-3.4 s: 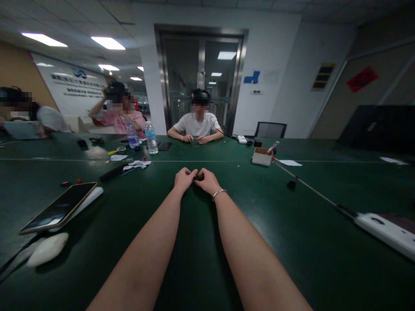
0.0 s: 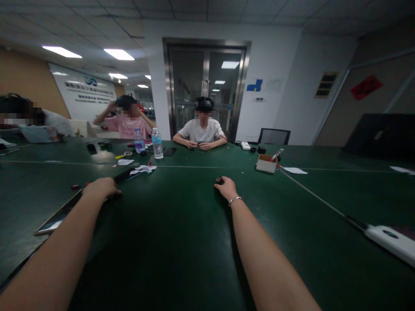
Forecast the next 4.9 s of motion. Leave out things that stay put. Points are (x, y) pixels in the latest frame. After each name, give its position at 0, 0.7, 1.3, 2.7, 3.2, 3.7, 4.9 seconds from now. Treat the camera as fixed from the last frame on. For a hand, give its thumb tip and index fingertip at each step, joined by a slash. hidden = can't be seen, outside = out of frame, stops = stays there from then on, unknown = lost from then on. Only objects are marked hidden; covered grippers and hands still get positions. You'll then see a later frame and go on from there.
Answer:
small black cube-shaped device: (219, 181) (214, 179) (208, 183) stops
left hand: (122, 190)/(115, 187) (214, 182)/(215, 178) (204, 182)/(204, 178) (203, 174)/(201, 183) (203, 175)/(201, 186) (204, 175)/(203, 184) (203, 176)/(203, 183)
right hand: (215, 185)/(216, 180) (212, 184)/(211, 181) (209, 186)/(209, 180) (207, 184)/(207, 177) (208, 185)/(207, 178) (209, 176)/(211, 183) (208, 179)/(208, 181)

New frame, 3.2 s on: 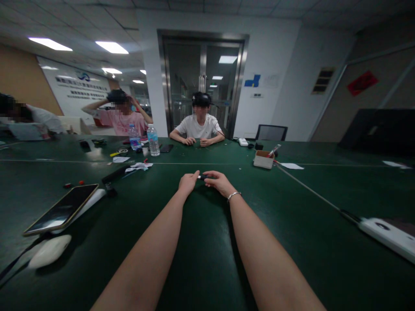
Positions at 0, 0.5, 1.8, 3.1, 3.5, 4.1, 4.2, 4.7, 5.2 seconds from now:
left hand: (199, 171)/(197, 182) (200, 172)/(199, 181) (200, 173)/(200, 180) (201, 176)/(202, 178) (202, 176)/(202, 179) (201, 176)/(202, 178) (202, 176)/(202, 178) (202, 178)/(201, 174) (201, 177)/(200, 175)
right hand: (204, 181)/(203, 174) (206, 173)/(207, 179) (204, 175)/(204, 177) unknown

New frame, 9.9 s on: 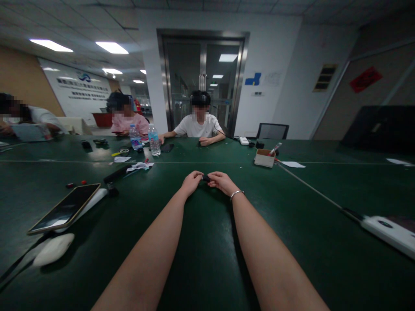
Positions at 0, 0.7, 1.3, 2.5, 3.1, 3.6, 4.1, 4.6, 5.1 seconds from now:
right hand: (208, 176)/(208, 176) (207, 176)/(208, 176) (207, 176)/(208, 176) (207, 175)/(209, 176) (207, 177)/(207, 174) (208, 173)/(206, 175) (207, 179)/(208, 169) (207, 179)/(211, 166) (208, 175)/(207, 172)

